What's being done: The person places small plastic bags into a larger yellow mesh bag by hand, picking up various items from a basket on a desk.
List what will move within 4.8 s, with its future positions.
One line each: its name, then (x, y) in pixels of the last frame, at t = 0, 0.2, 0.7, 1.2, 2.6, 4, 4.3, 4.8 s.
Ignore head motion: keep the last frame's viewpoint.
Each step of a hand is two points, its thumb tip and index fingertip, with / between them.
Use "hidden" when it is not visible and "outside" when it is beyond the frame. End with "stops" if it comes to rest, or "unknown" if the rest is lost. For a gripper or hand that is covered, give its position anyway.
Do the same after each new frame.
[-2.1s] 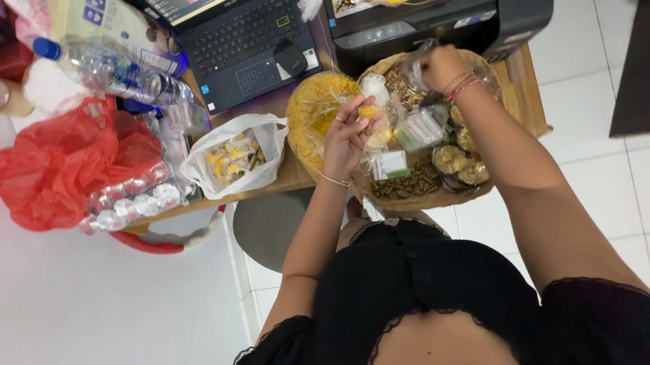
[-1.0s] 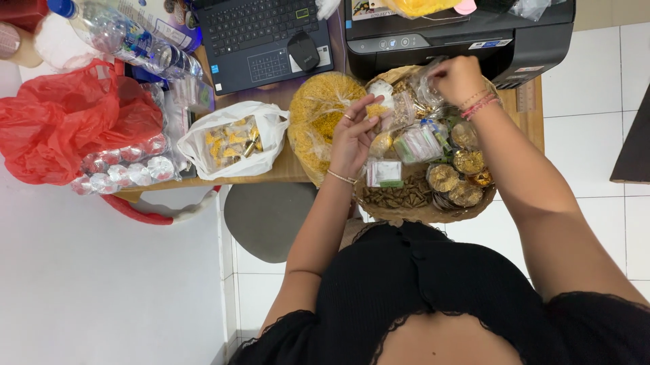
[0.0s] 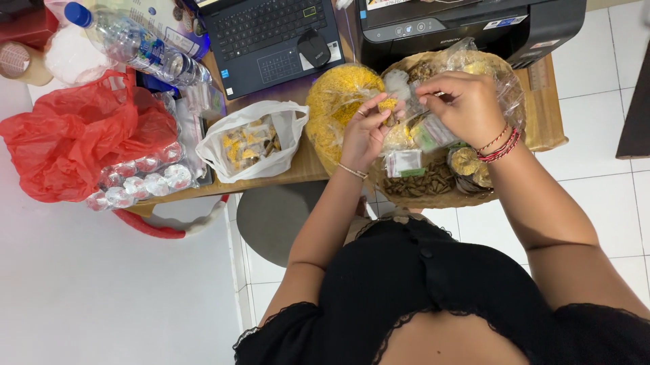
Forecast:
small clear zip bag with yellow rice: (391, 102) (387, 106) (384, 109) (381, 111) (362, 126) (396, 131) (404, 130) (410, 142)
left hand: (387, 112)/(385, 95) (384, 115)/(382, 98) (381, 118)/(379, 103) (381, 120)/(375, 108) (359, 129)/(357, 107) (399, 140)/(403, 133) (402, 138)/(405, 131) (414, 146)/(424, 132)
right hand: (424, 96)/(416, 95) (419, 99)/(408, 100) (423, 99)/(407, 101) (408, 107)/(419, 81) (414, 136)/(415, 145) (420, 117)/(417, 114) (450, 123)/(444, 122) (412, 134)/(419, 134)

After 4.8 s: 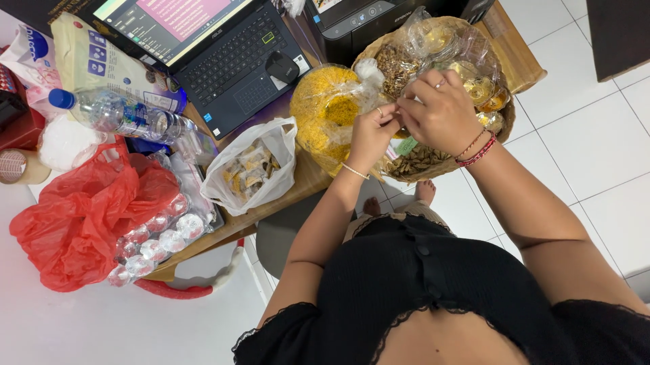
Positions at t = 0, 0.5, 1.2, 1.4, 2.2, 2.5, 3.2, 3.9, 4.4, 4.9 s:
small clear zip bag with yellow rice: (397, 116) (423, 115) (422, 89) (425, 86) (434, 68) (434, 69) (418, 83) (381, 106) (375, 107) (382, 110)
left hand: (402, 120)/(407, 104) (428, 117)/(427, 108) (418, 86)/(416, 77) (420, 82)/(419, 73) (430, 66)/(427, 59) (432, 67)/(429, 57) (418, 72)/(413, 61) (376, 97)/(373, 89) (368, 104)/(364, 98) (368, 105)/(371, 94)
right hand: (396, 106)/(403, 104) (451, 80)/(448, 86) (470, 25)/(469, 29) (463, 30)/(464, 31) (477, 31)/(464, 33) (477, 28)/(470, 31) (423, 79)/(425, 66) (387, 99)/(388, 90) (385, 102)/(384, 91) (394, 100)/(391, 94)

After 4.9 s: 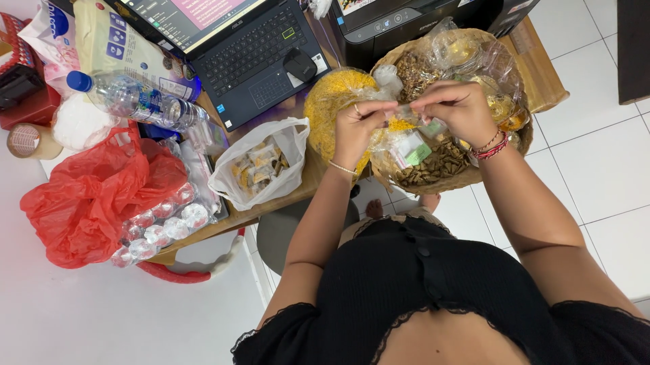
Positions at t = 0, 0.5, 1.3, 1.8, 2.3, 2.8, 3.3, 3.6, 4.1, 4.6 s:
small clear zip bag with yellow rice: (402, 118) (406, 119) (410, 121) (412, 122) (413, 120) (414, 118) (398, 121) (358, 134) (260, 166) hidden
left hand: (389, 111)/(392, 101) (392, 117)/(396, 114) (393, 122)/(402, 117) (393, 123)/(404, 120) (401, 126)/(403, 118) (404, 128)/(403, 113) (391, 132)/(388, 116) (350, 145)/(344, 131) (251, 170)/(253, 158) (271, 159)/(271, 156)
right hand: (416, 109)/(414, 102) (424, 110)/(418, 109) (427, 111)/(421, 112) (428, 110)/(423, 113) (428, 108)/(425, 109) (427, 106)/(424, 84) (408, 127)/(404, 91) (377, 128)/(365, 103) (320, 152)/(307, 144) (324, 147)/(312, 142)

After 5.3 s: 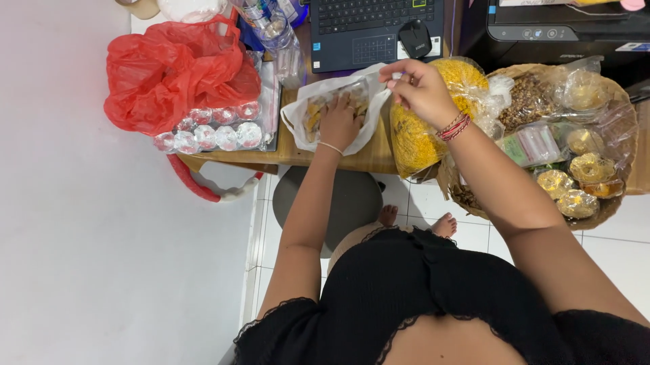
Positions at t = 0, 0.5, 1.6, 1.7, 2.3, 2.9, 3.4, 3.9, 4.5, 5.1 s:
small clear zip bag: hidden hidden hidden hidden hidden hidden (482, 174) (493, 162) (534, 156) (520, 157)
left hand: (361, 116)/(353, 96) (373, 86)/(372, 94) (461, 174)/(463, 163) (467, 173)/(463, 170) (471, 172)/(469, 171) (471, 173)/(468, 173) (472, 173)/(467, 172) (470, 169)/(464, 167) (544, 146)/(542, 152) (521, 152)/(522, 147)
right hand: (389, 82)/(380, 75) (514, 65)/(498, 79) (483, 161)/(485, 160) (483, 163)/(485, 161) (487, 172)/(488, 171) (489, 171)/(482, 171) (490, 169)/(491, 168) (508, 153)/(510, 152) (546, 150)/(560, 143) (526, 146)/(557, 120)

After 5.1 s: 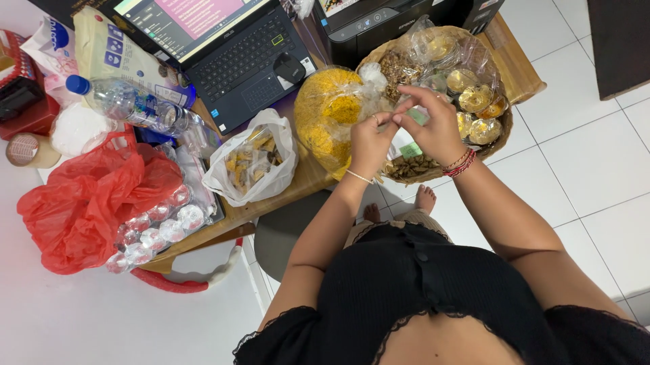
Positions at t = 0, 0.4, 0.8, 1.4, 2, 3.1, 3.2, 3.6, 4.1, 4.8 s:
small clear zip bag: (398, 126) (379, 121) (351, 120) (305, 121) (303, 118) (310, 114) (309, 114) (315, 114) (324, 102) (322, 101)
left hand: (400, 120)/(399, 116) (385, 119)/(380, 110) (360, 127)/(333, 95) (297, 123)/(294, 117) (297, 121)/(295, 115) (304, 117)/(303, 111) (304, 118)/(302, 112) (310, 117)/(306, 110) (321, 109)/(317, 102) (319, 107)/(316, 99)
right hand: (395, 115)/(398, 87) (391, 108)/(387, 84) (367, 112)/(361, 80) (344, 95)/(337, 88) (349, 115)/(349, 115) (347, 119)/(347, 119) (347, 114)/(348, 115) (346, 108)/(340, 106) (336, 94)/(328, 92) (342, 87)/(333, 90)

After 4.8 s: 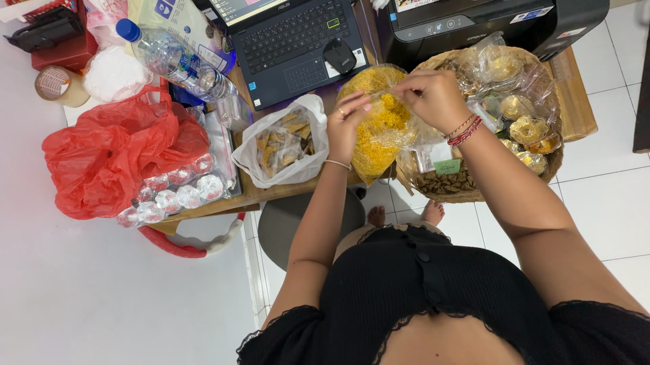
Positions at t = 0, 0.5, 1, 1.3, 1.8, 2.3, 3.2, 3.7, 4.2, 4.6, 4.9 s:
small clear zip bag: (376, 99) (365, 103) (387, 99) (418, 94) (439, 74) (456, 65) (476, 65) (451, 81) (410, 106) (400, 111) (403, 109)
left hand: (372, 105)/(370, 96) (359, 101)/(360, 91) (380, 93)/(382, 83) (413, 89)/(412, 78) (440, 69)/(437, 59) (460, 63)/(453, 56) (472, 66)/(467, 57) (445, 71)/(447, 61) (407, 103)/(405, 93) (394, 109)/(393, 99) (397, 109)/(397, 98)
right hand: (402, 89)/(392, 91) (395, 118)/(392, 120) (473, 68)/(456, 72) (480, 63)/(476, 62) (466, 72)/(466, 70) (498, 45)/(493, 37) (511, 40)/(501, 46) (488, 103)/(482, 102) (428, 122)/(434, 125) (432, 122)/(438, 122) (438, 117)/(443, 118)

